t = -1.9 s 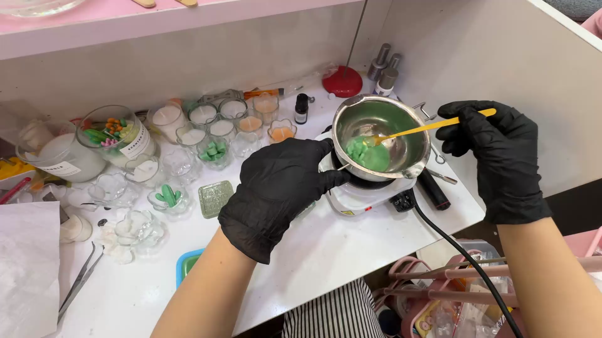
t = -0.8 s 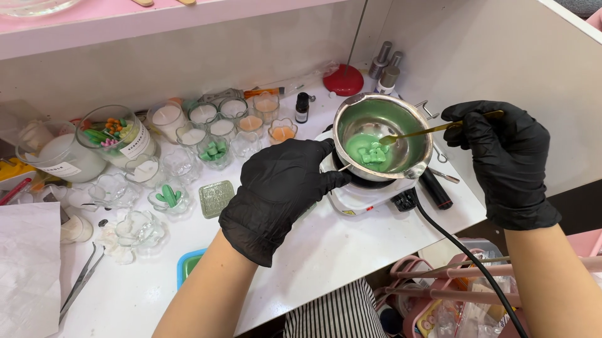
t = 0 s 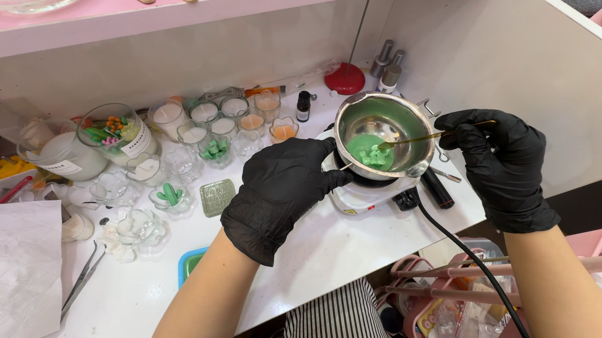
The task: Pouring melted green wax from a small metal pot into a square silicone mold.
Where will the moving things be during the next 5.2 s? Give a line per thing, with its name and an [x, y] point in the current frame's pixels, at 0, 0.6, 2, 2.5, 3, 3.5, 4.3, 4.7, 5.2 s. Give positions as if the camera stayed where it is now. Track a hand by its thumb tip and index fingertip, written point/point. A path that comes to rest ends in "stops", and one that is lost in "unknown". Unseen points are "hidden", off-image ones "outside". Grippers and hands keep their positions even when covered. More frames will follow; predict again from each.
long gold stirring spoon: [436, 135] [434, 137] [425, 144] [424, 147] [438, 147] [417, 141] [419, 148] [419, 138] [425, 132]
left hand: [352, 175]/[339, 151] [354, 174]/[339, 151] [326, 186]/[324, 148] [331, 182]/[324, 156] [332, 185]/[328, 160] stops
right hand: [457, 127]/[458, 126] [453, 130]/[456, 127] [453, 137]/[446, 131] [443, 143]/[447, 134] [472, 134]/[467, 123] [440, 139]/[444, 127] [447, 143]/[440, 132] [440, 136]/[437, 128] [453, 128]/[447, 121]

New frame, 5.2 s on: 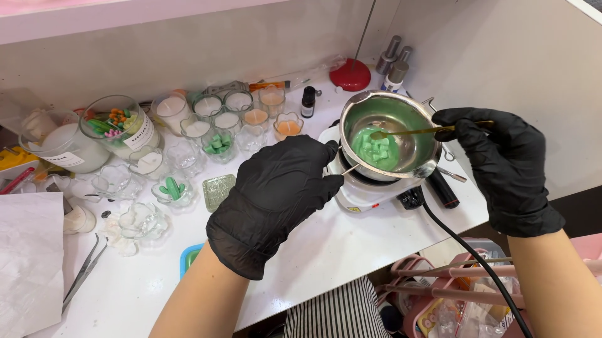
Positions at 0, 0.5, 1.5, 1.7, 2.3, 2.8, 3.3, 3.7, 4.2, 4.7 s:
long gold stirring spoon: [432, 130] [428, 138] [443, 140] [434, 132] [428, 132] [441, 135] [447, 138] [429, 148] [415, 145] [421, 135]
right hand: [462, 126]/[456, 119] [459, 130]/[447, 122] [473, 126]/[470, 120] [457, 125]/[454, 117] [455, 127]/[451, 115] [471, 118]/[463, 111] [478, 118]/[467, 122] [462, 132]/[452, 127] [445, 139]/[434, 130] [453, 130]/[445, 120]

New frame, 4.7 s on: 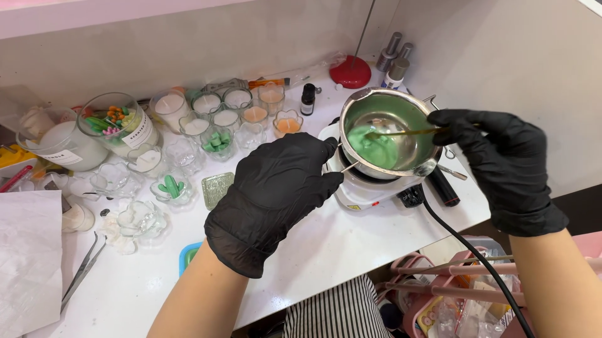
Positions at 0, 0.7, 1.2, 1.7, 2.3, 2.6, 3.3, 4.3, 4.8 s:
long gold stirring spoon: [423, 131] [439, 143] [440, 129] [446, 130] [451, 127] [450, 125] [463, 122] [458, 130] [458, 130]
left hand: [337, 178]/[331, 153] [337, 178]/[331, 151] [337, 180]/[332, 151] [337, 180]/[330, 153] [336, 181]/[330, 157] [338, 180]/[331, 157] [360, 182]/[347, 160] [361, 185]/[348, 158] [360, 185]/[345, 163]
right hand: [457, 127]/[448, 117] [477, 122]/[466, 125] [469, 120]/[461, 116] [488, 114]/[477, 113] [491, 108]/[481, 107] [488, 105]/[478, 103] [506, 94]/[491, 97] [497, 101]/[481, 109] [493, 101]/[479, 106]

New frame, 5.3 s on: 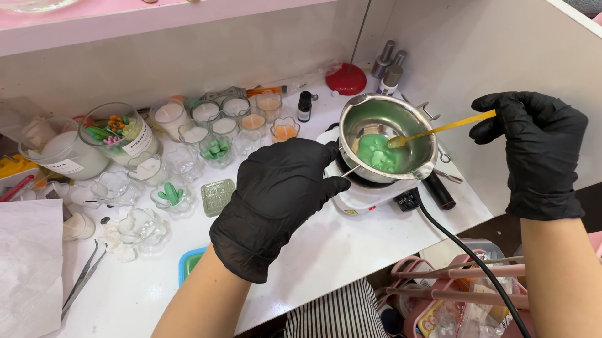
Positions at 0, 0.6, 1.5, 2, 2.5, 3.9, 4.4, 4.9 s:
small steel melting pot: [388, 138] [386, 138] [398, 140] [401, 140] [400, 140] [384, 137] stops
long gold stirring spoon: [450, 126] [448, 124] [454, 133] [456, 138] [450, 135] [437, 126] [435, 127] [431, 128]
left hand: [345, 186]/[335, 164] [345, 189]/[335, 164] [359, 188]/[345, 165] [358, 190]/[348, 164] [358, 190]/[348, 161] [341, 185]/[327, 159] stops
right hand: [505, 98]/[487, 104] [496, 101]/[482, 106] [492, 105]/[478, 112] [495, 106]/[480, 119] [480, 112]/[465, 118] [465, 119]/[461, 111] [459, 122]/[455, 114] [456, 125]/[453, 114]

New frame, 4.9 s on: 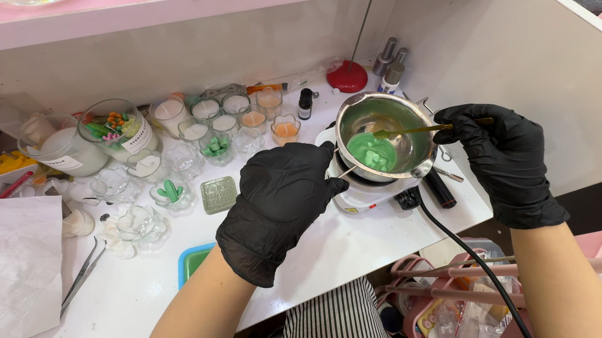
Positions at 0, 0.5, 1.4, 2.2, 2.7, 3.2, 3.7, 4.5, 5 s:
long gold stirring spoon: [434, 128] [433, 128] [435, 137] [435, 125] [434, 132] [435, 134] [440, 140] [452, 126] [443, 130]
left hand: [343, 185]/[330, 156] [344, 185]/[329, 154] [349, 191]/[339, 159] [351, 194]/[341, 163] [353, 197]/[342, 173] [347, 196]/[333, 170] stops
right hand: [459, 125]/[455, 113] [455, 125]/[452, 114] [470, 112]/[455, 118] [472, 108]/[456, 110] [475, 106]/[456, 115] [477, 113]/[458, 116] [470, 120]/[461, 120] [506, 110]/[488, 110] [491, 110]/[475, 113]

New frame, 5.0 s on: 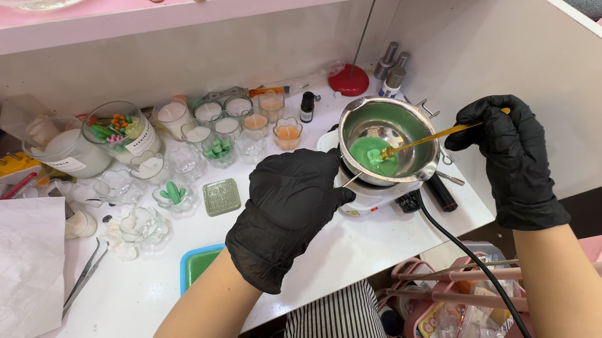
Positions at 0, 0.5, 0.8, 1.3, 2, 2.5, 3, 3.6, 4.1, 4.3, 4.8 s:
long gold stirring spoon: [445, 132] [443, 132] [443, 132] [460, 129] [449, 137] [448, 139] [447, 131] [433, 123] [437, 127] [431, 129] [429, 127]
right hand: [493, 113]/[477, 116] [492, 112]/[474, 117] [491, 113]/[475, 111] [514, 106]/[497, 119] [497, 114]/[482, 120] [492, 116]/[479, 120] [497, 111]/[483, 116] [474, 118]/[475, 110] [476, 121]/[478, 116] [470, 123]/[470, 114] [467, 118]/[459, 108]

